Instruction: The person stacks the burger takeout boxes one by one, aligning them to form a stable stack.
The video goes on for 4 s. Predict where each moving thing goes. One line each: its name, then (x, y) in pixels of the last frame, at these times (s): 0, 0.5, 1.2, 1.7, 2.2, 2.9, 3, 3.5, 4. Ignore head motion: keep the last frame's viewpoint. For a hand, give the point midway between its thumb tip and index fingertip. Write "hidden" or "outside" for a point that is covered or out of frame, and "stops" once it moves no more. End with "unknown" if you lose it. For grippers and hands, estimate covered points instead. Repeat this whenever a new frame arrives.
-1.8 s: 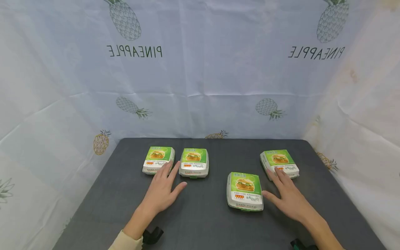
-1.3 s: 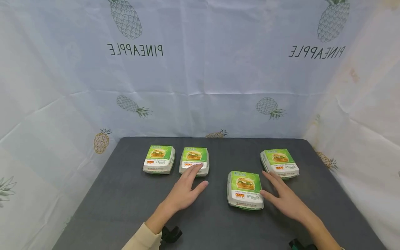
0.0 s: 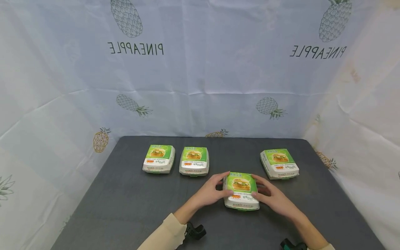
green and white burger box: (241, 191) (232, 192) (220, 193) stops
left hand: (232, 184) (223, 185) (209, 186) (207, 187) (209, 190) stops
right hand: (253, 185) (243, 185) (230, 187) (229, 188) (241, 185) (268, 168) (274, 165) (293, 157) (292, 160)

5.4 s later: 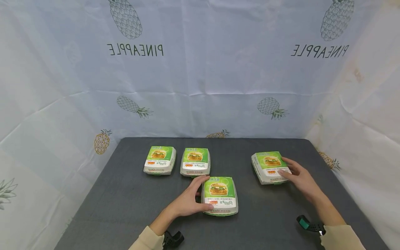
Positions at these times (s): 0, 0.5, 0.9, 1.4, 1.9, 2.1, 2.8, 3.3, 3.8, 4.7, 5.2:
green and white burger box: (219, 196) (219, 196) (220, 195) (220, 195) (220, 196) (220, 196) (220, 198) (221, 206) stops
green and white burger box: (271, 168) (266, 168) (260, 170) (251, 175) (242, 180) (239, 181) (233, 182) (229, 182) (224, 183) stops
left hand: (211, 192) (211, 193) (211, 192) (212, 192) (212, 193) (212, 193) (212, 190) (214, 186) (210, 184) stops
right hand: (284, 165) (279, 165) (274, 168) (264, 172) (254, 177) (251, 178) (246, 182) (243, 184) (239, 187) stops

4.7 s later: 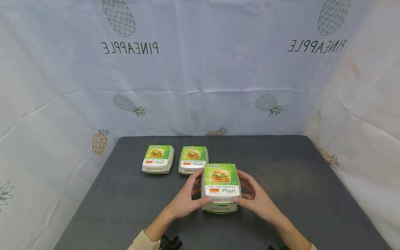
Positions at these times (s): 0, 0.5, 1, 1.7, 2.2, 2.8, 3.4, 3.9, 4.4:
left hand: (207, 184) (206, 184) (206, 184) (207, 184) (199, 182) (183, 165) (188, 161) (190, 161) (191, 158)

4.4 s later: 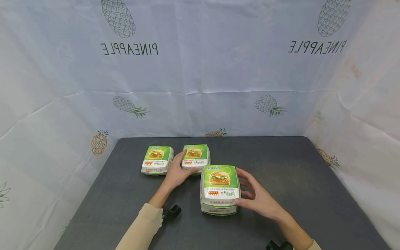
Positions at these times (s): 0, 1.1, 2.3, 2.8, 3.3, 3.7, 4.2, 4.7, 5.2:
green and white burger box: (221, 185) (220, 185) (220, 186) (221, 195) stops
green and white burger box: (196, 159) (196, 143) (211, 160) (217, 168) (221, 168) stops
left hand: (191, 159) (190, 143) (206, 162) (213, 170) (212, 171) (209, 172) (209, 174) (195, 166) (173, 158)
right hand: (236, 185) (236, 184) (238, 183) (243, 175) (239, 171) stops

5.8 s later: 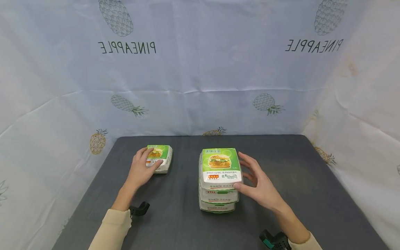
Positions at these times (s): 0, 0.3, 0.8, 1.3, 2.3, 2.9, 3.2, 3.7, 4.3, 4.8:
green and white burger box: (157, 159) (157, 159) (157, 158) (158, 157) (165, 148) (172, 142) (177, 140) (186, 137) (200, 142) (211, 148)
left hand: (155, 156) (151, 159) (150, 160) (151, 158) (158, 149) (166, 144) (169, 143) (179, 141) (193, 145) (204, 150)

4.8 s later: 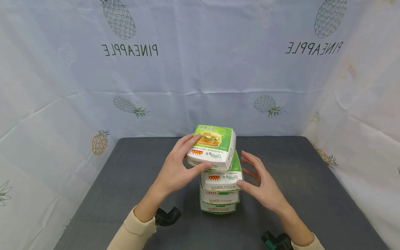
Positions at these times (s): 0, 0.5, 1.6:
green and white burger box: (211, 148) (216, 149) (223, 153)
right hand: (241, 168) (238, 158) (244, 155)

